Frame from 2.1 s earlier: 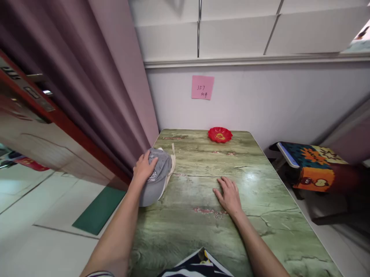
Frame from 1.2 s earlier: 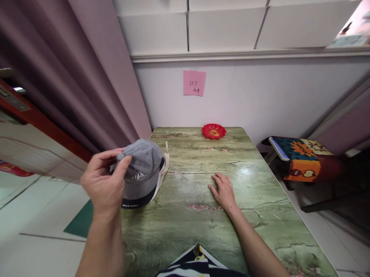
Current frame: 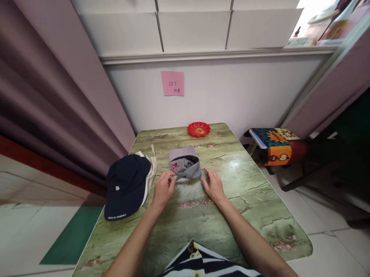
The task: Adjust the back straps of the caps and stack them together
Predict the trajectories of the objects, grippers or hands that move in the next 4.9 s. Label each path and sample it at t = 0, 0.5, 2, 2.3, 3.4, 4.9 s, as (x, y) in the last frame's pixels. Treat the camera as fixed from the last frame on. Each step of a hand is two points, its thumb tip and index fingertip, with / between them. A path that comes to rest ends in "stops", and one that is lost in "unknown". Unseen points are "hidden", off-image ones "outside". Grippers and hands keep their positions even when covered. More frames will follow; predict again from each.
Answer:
gray baseball cap: (185, 163) (184, 164) (186, 175) (185, 176) (187, 178) (185, 181)
left hand: (174, 178)/(177, 177) (184, 175)/(183, 168) (182, 173)/(181, 173) (183, 173)/(189, 173) (184, 172)/(181, 165) (180, 173)/(179, 168)
right hand: (203, 179)/(203, 169) (188, 188)/(189, 184) (202, 171)/(201, 172) (192, 169)/(193, 172) (190, 170)/(188, 172) (193, 169)/(190, 172)

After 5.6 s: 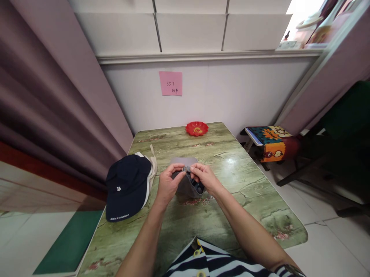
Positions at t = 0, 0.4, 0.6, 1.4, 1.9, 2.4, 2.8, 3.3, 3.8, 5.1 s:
left hand: (186, 173)/(184, 167) (187, 172)/(184, 167) (188, 173)/(184, 167) (187, 174)/(185, 169) (189, 176)/(187, 171) (177, 170)/(175, 167) (182, 171)/(180, 168) (185, 174)/(183, 170) (188, 179)/(186, 172) (187, 175)/(188, 171)
right hand: (190, 167)/(192, 173) (189, 168)/(191, 174) (188, 169)/(190, 175) (190, 171)/(192, 174) (187, 171)/(190, 175) (199, 191)/(196, 180) (193, 192)/(193, 170) (188, 174)/(187, 175) (188, 172)/(188, 175) (189, 171)/(187, 169)

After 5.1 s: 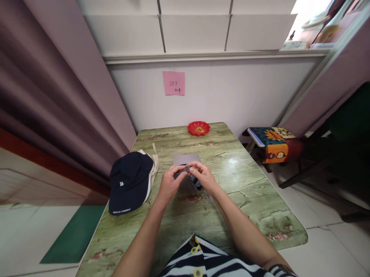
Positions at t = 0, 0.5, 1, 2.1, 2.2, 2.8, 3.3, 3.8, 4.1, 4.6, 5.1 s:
gray baseball cap: (187, 169) (187, 171) (187, 173) (190, 175) (190, 176) (190, 175) (190, 166) (190, 161) stops
left hand: (186, 172)/(188, 168) (187, 175)/(187, 170) (185, 180)/(184, 175) (187, 192)/(186, 186) (187, 191)/(186, 186) (187, 192)/(187, 188) (186, 175)/(185, 173) (185, 174)/(184, 170) (186, 173)/(186, 169) stops
right hand: (189, 169)/(187, 167) (190, 170)/(189, 169) (192, 168)/(188, 167) (194, 194)/(194, 184) (193, 196)/(194, 185) (192, 196)/(192, 189) (190, 183)/(192, 171) (189, 171)/(187, 167) (190, 170)/(188, 170) (193, 171)/(193, 171) (194, 169)/(193, 169)

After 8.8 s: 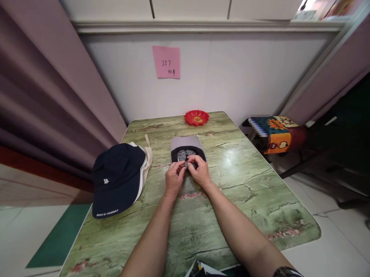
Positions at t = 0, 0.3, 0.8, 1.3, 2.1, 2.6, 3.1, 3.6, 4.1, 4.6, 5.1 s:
left hand: (185, 167)/(186, 163) (185, 168)/(187, 163) (183, 166)/(182, 161) (182, 166)/(180, 160) (177, 167)/(176, 161) (181, 168)/(180, 160) (182, 168)/(178, 163) (181, 165)/(180, 161) (183, 167)/(183, 162) stops
right hand: (190, 164)/(188, 163) (190, 165)/(189, 165) (187, 164)/(185, 165) (186, 169)/(180, 164) (183, 168)/(182, 163) (184, 166)/(184, 158) (189, 162)/(188, 164) (186, 164)/(184, 163) (189, 162)/(187, 165) (187, 163)/(185, 165) (186, 164)/(185, 167)

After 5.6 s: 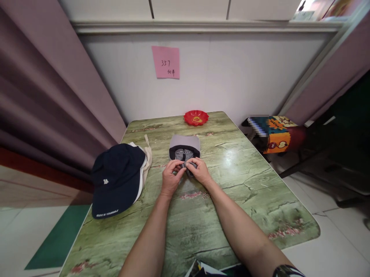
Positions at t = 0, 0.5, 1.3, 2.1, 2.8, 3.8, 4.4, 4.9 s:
left hand: (185, 168)/(184, 164) (185, 168)/(184, 165) (186, 169)/(184, 165) (178, 165)/(177, 164) (181, 167)/(181, 163) (177, 166)/(175, 163) (176, 165)/(178, 166) (183, 168)/(182, 169)

